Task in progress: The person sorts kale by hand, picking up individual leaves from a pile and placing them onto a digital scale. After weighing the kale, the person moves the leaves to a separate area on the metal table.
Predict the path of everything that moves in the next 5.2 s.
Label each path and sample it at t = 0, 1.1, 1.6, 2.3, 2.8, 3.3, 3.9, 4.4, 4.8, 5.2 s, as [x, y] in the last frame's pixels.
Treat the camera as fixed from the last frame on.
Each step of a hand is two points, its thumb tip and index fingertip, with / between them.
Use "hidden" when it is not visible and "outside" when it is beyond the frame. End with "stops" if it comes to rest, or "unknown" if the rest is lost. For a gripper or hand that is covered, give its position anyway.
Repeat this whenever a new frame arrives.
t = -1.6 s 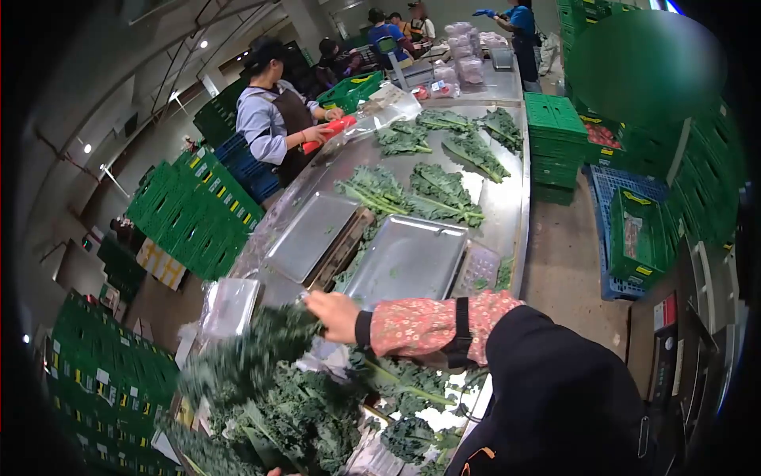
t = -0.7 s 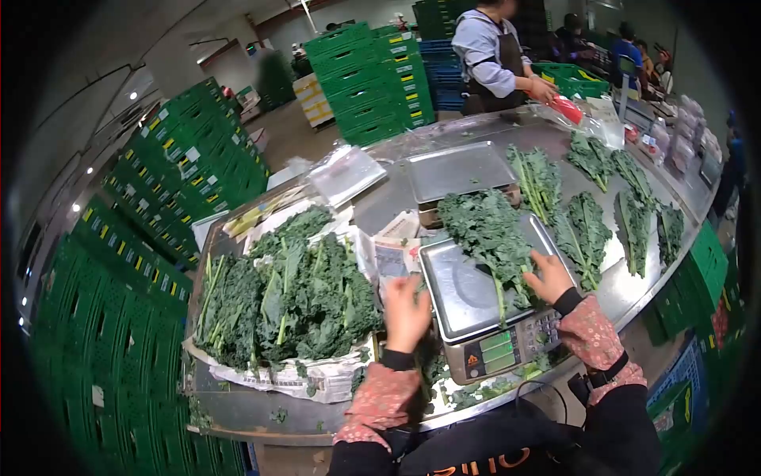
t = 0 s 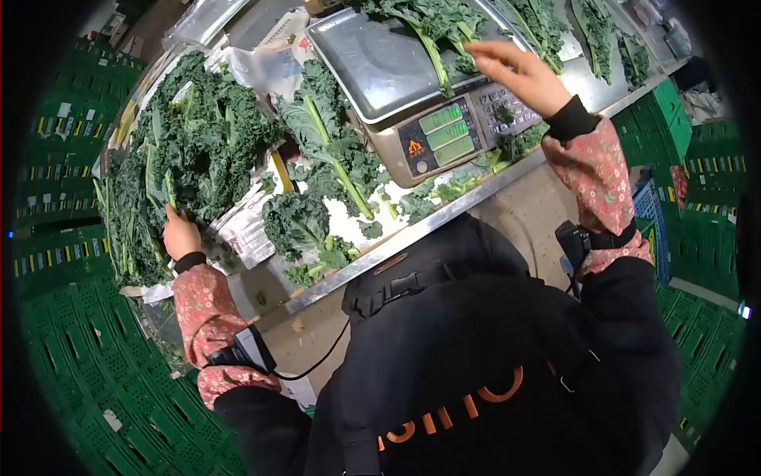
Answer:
curly kale bunch: [434, 21] outside outside outside stops
broad-leaf kale bunch: hidden hidden hidden hidden [151, 165] [120, 161] [86, 199] [104, 207] [55, 210] [112, 219]
left hand: [183, 213]/[169, 206] [170, 146]/[145, 158] [301, 116]/[278, 103] [175, 209]/[144, 223] [176, 212]/[164, 209] [147, 232]/[141, 222] [132, 224]/[133, 221] [131, 220]/[142, 210] [85, 232]/[82, 216] [141, 253]/[153, 211]
right hand: [482, 65]/[468, 47] [423, 54]/[467, 4] [484, 5]/outside outside [327, 145]/[302, 128] [173, 181]/[173, 171] [200, 86]/[211, 69] [175, 90]/[184, 56] unknown

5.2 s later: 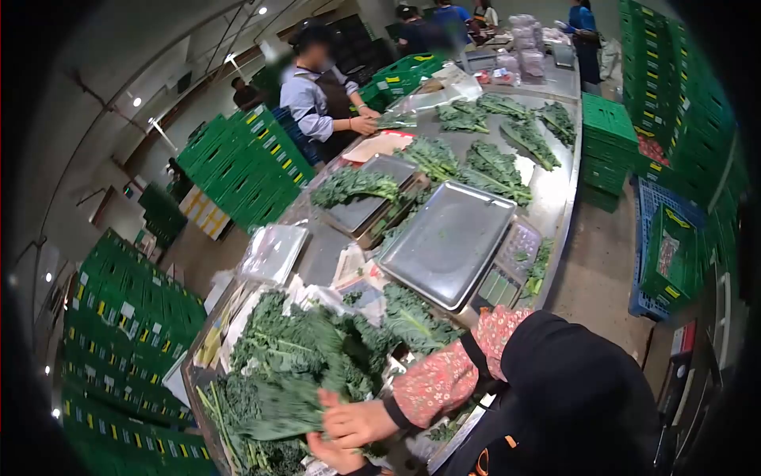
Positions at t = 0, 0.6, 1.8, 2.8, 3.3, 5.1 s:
broad-leaf kale bunch: [283, 405] [322, 389] [452, 226] [426, 226] [436, 224] [428, 185]
left hand: [319, 427]/[323, 399] [383, 384]/[382, 371] [439, 261]/[429, 267] [449, 244]/[412, 252] [455, 251]/[421, 259] [484, 182]/[472, 178]
right hand: [349, 443]/[342, 439] [452, 411]/[425, 404] [495, 204]/[489, 183] [461, 234]/[464, 233] [488, 205]/[486, 200] [492, 193]/[474, 180]

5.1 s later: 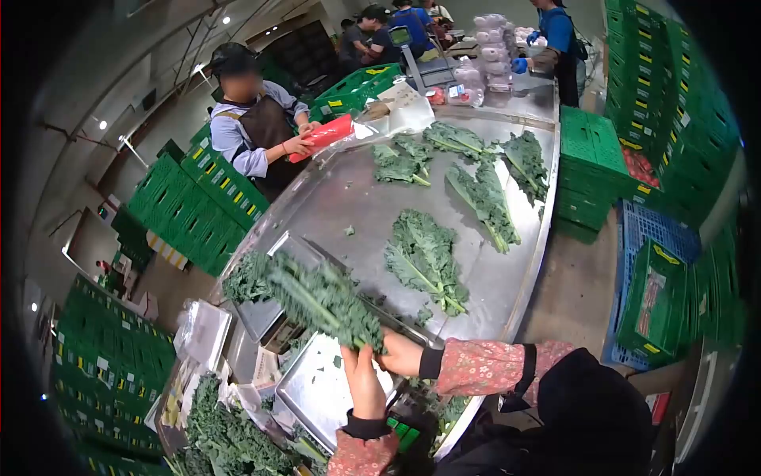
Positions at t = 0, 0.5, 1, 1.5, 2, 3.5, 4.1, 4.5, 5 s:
broad-leaf kale bunch: [323, 303] [324, 205] [333, 214] [342, 223] stops
long-stemmed kale bunch: hidden hidden hidden [257, 452] [228, 462] hidden [175, 378] [303, 383] [324, 364]
left hand: [363, 349]/[354, 333] [220, 444]/[209, 443] unknown
right hand: [375, 362]/[355, 337] [341, 247]/[344, 224] unknown

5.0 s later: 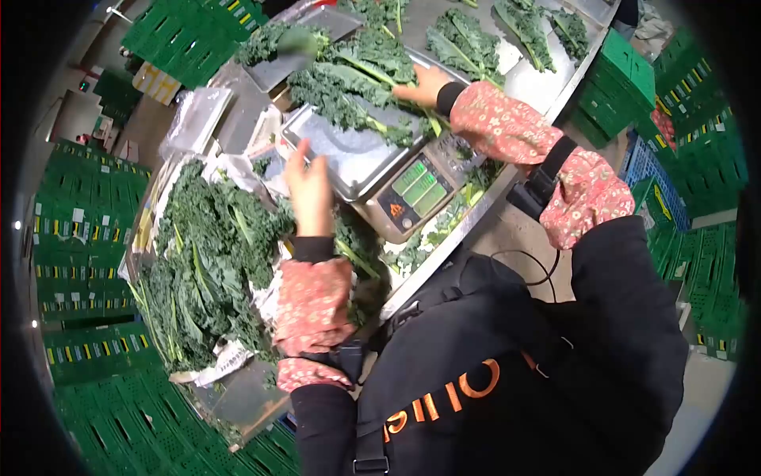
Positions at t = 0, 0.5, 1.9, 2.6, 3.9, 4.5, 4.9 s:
long-stemmed kale bunch: [363, 81] [373, 89] [401, 22] [461, 40] [480, 53] stops
thick-stemmed kale leaves: hidden hidden hidden hidden hidden [232, 230] [236, 214]
left hand: [320, 160]/[306, 143] [262, 275]/[249, 266] [260, 281]/[249, 273] [261, 279]/[252, 279] [290, 258]/[277, 256] [244, 308]/[234, 295] [206, 198]/[184, 209]
right hand: [392, 92]/[412, 70] [444, 57]/[442, 52] [444, 82]/[460, 45] [468, 77]/[487, 62] [488, 81]/[495, 45] [244, 250]/[230, 200] [262, 226]/[236, 192]

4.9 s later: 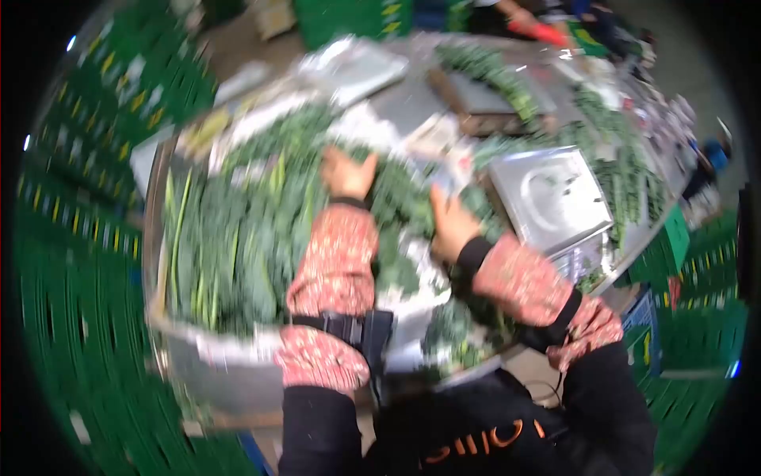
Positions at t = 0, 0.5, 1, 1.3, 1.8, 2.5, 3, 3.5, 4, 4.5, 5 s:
thick-stemmed kale leaves: [410, 202] [496, 170] [601, 136] [619, 153] [607, 163] [625, 183] [585, 188] [568, 177] [572, 172] [573, 182] [573, 182]
frilly kale bunch: [345, 161] [317, 191] [491, 166] [528, 200] [543, 177] stops
long kale leaf with pale stem: hidden hidden hidden hidden hidden [458, 220] [430, 250] [434, 249] [443, 257] stops
small curly kale leaf: hidden hidden hidden hidden hidden hidden hidden hidden hidden [583, 164] [570, 213]
left hand: [373, 159]/[326, 147] [312, 171]/[294, 154] [474, 179]/[509, 144] [540, 175]/[556, 177] [611, 158]/[587, 134] [502, 215]/[496, 208] [469, 259]/[465, 251] [478, 257]/[454, 247] [529, 235]/[517, 209] [581, 243]/[561, 223] [402, 276]/[396, 272]
right hand: [442, 234]/[439, 185] [551, 207]/[547, 157] [634, 174]/[637, 144] [648, 194]/[653, 164] [620, 215]/[621, 176] [630, 147]/[625, 127] [593, 166]/[588, 149] [564, 202]/[568, 180] [585, 216]/[587, 195] [590, 251]/[602, 222] [561, 282]/[568, 260]

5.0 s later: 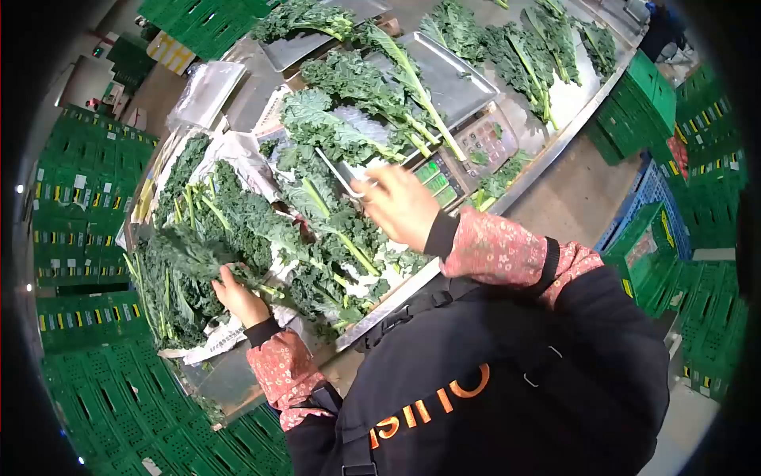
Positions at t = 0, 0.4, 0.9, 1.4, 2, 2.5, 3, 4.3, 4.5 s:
long kale leaf with pale stem: [274, 228] [274, 228] [274, 228] [274, 228] [274, 228] [265, 222] [256, 202] hidden hidden
small curly kale leaf: [333, 129] [318, 128] [238, 237] [204, 250] [206, 273] [205, 290] [162, 317] [345, 83] [345, 83]
left hand: [223, 266]/[226, 263] [251, 270]/[225, 274] [256, 259]/[264, 236] [216, 272]/[203, 272] [256, 309]/[242, 303] [258, 315]/[242, 311] [211, 324]/[214, 319] [258, 261]/[246, 260] [248, 265]/[232, 264]
right hand: [376, 211]/[360, 183] [383, 162]/[378, 135] [322, 266]/[310, 244] [380, 287]/[367, 269] [354, 271]/[357, 264] [328, 279]/[329, 268] [305, 276]/[295, 257] [435, 105]/[460, 85] [470, 98]/[491, 81]

